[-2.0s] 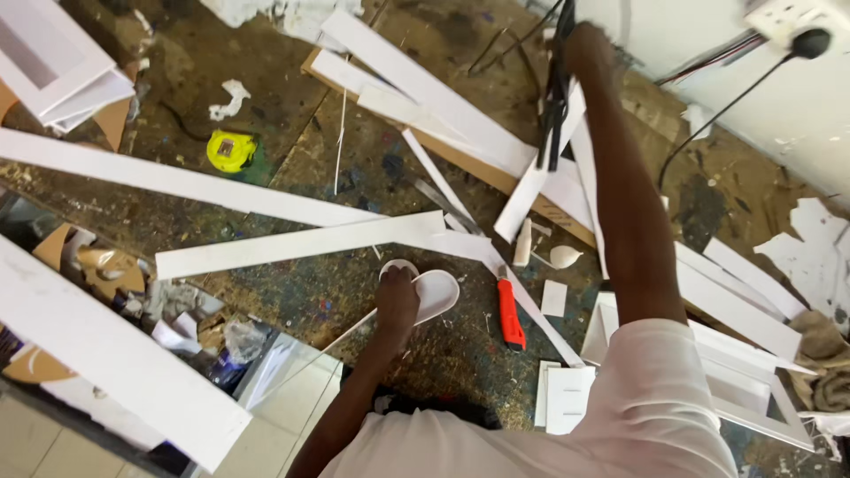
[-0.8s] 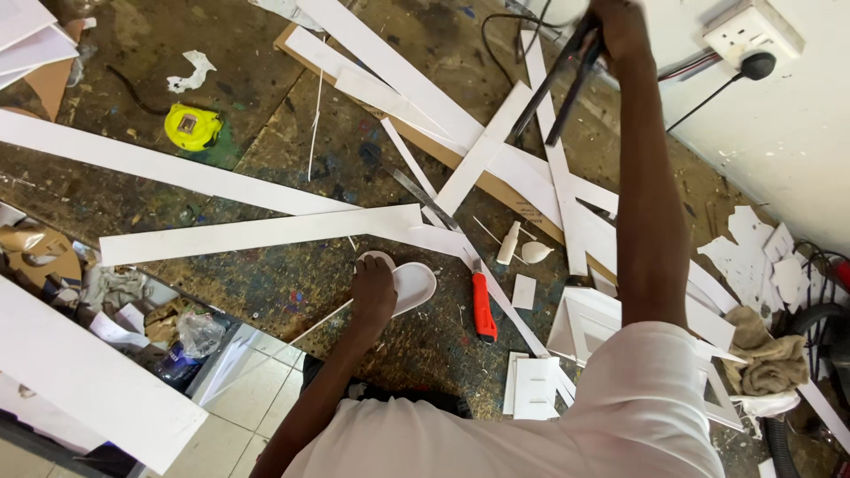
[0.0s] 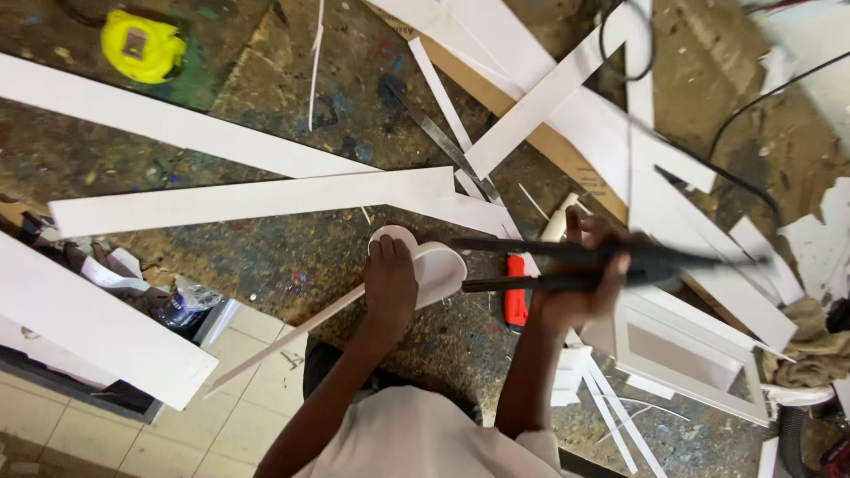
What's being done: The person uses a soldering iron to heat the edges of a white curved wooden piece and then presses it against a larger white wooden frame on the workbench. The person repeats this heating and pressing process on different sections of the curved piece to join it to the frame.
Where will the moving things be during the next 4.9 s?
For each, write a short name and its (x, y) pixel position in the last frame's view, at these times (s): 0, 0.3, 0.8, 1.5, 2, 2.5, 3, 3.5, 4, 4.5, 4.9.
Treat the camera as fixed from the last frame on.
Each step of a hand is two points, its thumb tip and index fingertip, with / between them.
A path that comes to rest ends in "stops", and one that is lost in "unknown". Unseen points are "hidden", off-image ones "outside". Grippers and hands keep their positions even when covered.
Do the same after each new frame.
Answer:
black corded heating iron: (591, 263) (529, 285) (487, 281) (462, 285) (455, 282) (450, 280) (456, 278) (453, 269) (446, 257) (445, 267) (451, 268)
left hand: (407, 271)/(395, 252) (401, 264)/(402, 258) (408, 266)/(404, 252) (410, 260)/(402, 237) (413, 262)/(405, 236) (413, 264)/(406, 238) (416, 262)/(408, 237) (413, 262)/(409, 242) (415, 259)/(409, 251) (415, 257)/(417, 242) (414, 260)/(411, 238)
right hand: (631, 260)/(628, 235) (554, 303)/(558, 277) (474, 306)/(491, 265) (455, 302)/(465, 262) (450, 302)/(458, 258) (445, 298)/(454, 252) (453, 294)/(462, 251) (446, 294)/(464, 243) (444, 293)/(460, 248) (442, 294)/(461, 245) (455, 289)/(474, 241)

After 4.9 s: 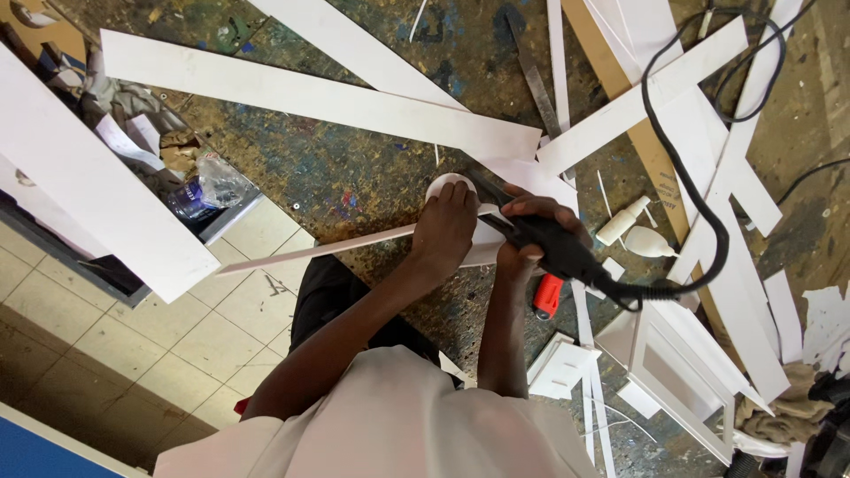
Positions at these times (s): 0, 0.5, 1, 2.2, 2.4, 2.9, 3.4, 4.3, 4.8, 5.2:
black corded heating iron: (534, 236) (547, 242) (545, 238) (538, 225) (538, 220) (539, 218) (544, 216) (556, 244) (543, 237) (539, 236)
left hand: (463, 221)/(467, 199) (463, 219)/(467, 197) (467, 215)/(466, 198) (468, 216)/(476, 205) (467, 216)/(477, 206) (470, 213)/(479, 206) (468, 216)/(479, 205) (464, 204)/(470, 199) stops
right hand: (530, 258)/(569, 215) (539, 258)/(571, 216) (530, 260)/(563, 213) (531, 256)/(568, 210) (534, 243)/(569, 202) (535, 237)/(574, 197) (531, 235)/(574, 196) (546, 251)/(591, 217) (537, 247)/(575, 205) (537, 245)/(572, 202)

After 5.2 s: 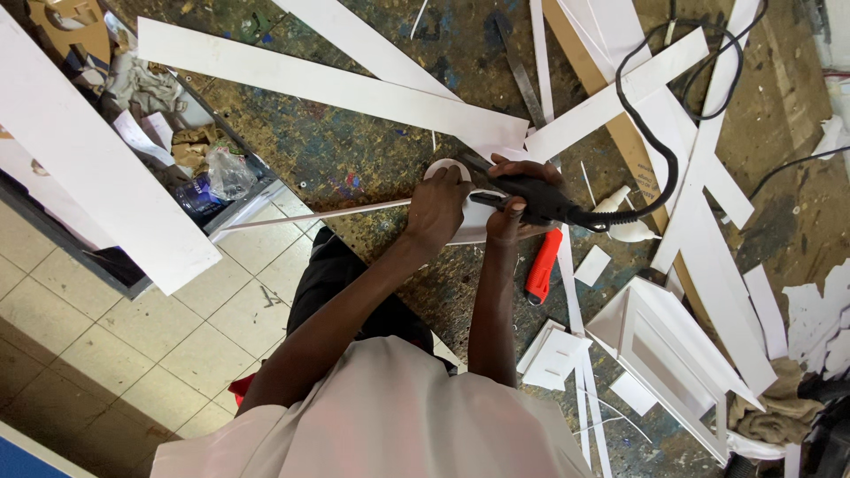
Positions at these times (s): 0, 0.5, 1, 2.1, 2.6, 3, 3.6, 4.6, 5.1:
black corded heating iron: (523, 197) (517, 188) (529, 208) (519, 195) (521, 194) (517, 189) (512, 179) (523, 188) (614, 198)
right hand: (522, 204)/(552, 164) (512, 193)/(547, 153) (531, 212)/(558, 172) (519, 201)/(558, 159) (522, 203)/(549, 165) (518, 198)/(556, 151) (515, 188)/(529, 148) (519, 197)/(563, 156) (614, 166)/(646, 138)

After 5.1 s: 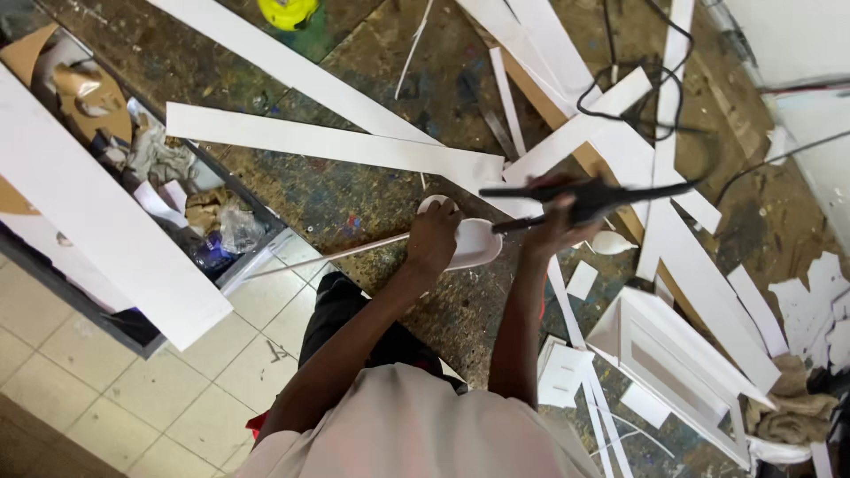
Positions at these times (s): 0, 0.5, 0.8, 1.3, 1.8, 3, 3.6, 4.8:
black corded heating iron: (574, 202) (586, 110) (542, 127) stops
white curved heart-shaped piece with strip tail: (457, 236) (456, 239) (461, 242) (468, 242) (464, 241) (469, 235) (471, 234) (481, 228)
left hand: (446, 224)/(455, 222) (449, 223)/(458, 217) (453, 223)/(454, 219) (449, 227)/(455, 221) (438, 238)/(445, 232) (445, 238)/(456, 228) (452, 229)/(456, 226) (464, 216)/(465, 218)
right hand: (569, 176)/(594, 151) (576, 128)/(589, 108) (501, 236)/(516, 225) (516, 239)/(509, 228) (508, 240)/(500, 231) (504, 241)/(497, 235) stops

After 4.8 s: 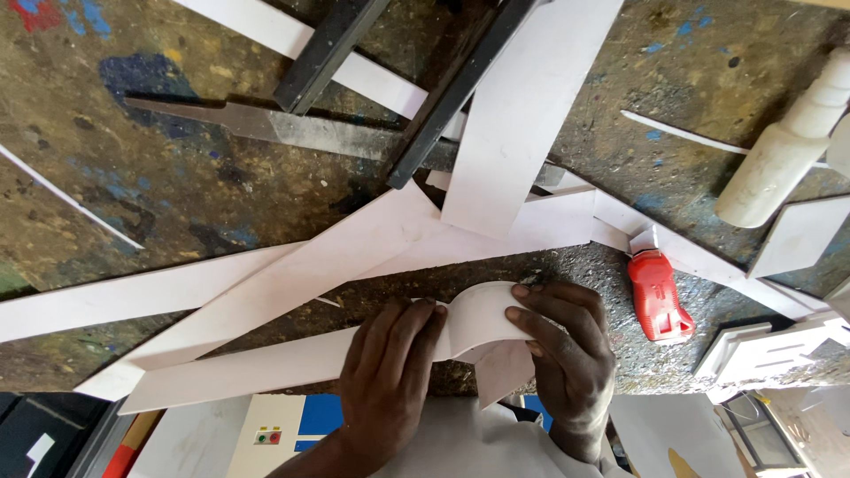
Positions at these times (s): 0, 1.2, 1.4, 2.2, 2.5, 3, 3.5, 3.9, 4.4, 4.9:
black corded heating iron: (412, 60) (412, 60) (412, 60) outside outside outside outside outside outside outside
white curved heart-shaped piece with strip tail: (470, 335) (474, 369) (478, 374) (472, 310) (470, 303) (479, 316) (472, 341) (468, 340) (464, 341) (456, 341)
left hand: (426, 333)/(437, 309) (444, 319)/(443, 315) (447, 321)/(441, 316) (448, 299)/(441, 289) (445, 297)/(438, 285) (449, 304)/(454, 300) (453, 329)/(456, 319) (449, 329)/(456, 314) (448, 332)/(461, 314) (445, 333)/(461, 322)
right hand: (538, 337)/(514, 311) (555, 378)/(540, 352) (560, 388)/(553, 372) outside unknown

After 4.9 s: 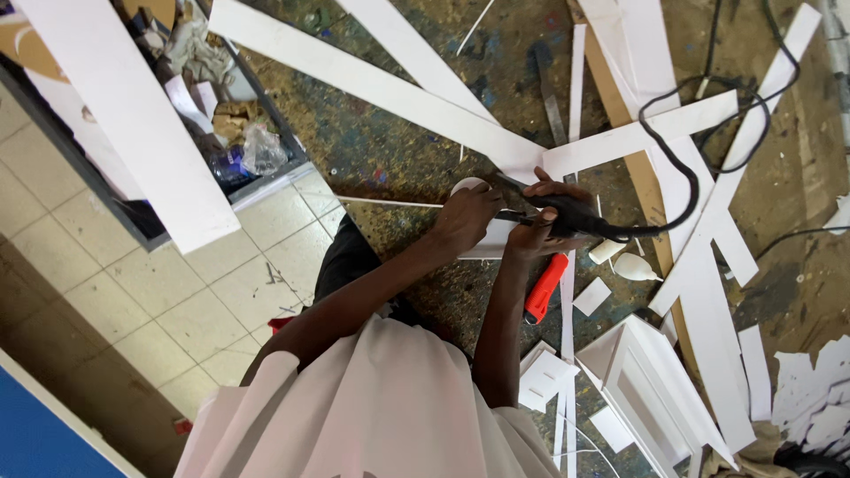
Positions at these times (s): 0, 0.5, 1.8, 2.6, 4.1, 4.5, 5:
black corded heating iron: (547, 212) (552, 215) (550, 222) (553, 218) (557, 225) (564, 221) (560, 228)
left hand: (490, 208)/(500, 210) (492, 209)/(503, 209) (496, 215)/(503, 208) (505, 219)/(503, 211) stops
right hand: (550, 211)/(570, 188) (552, 212)/(578, 188) (549, 218)/(590, 185) (548, 215)/(594, 186) stops

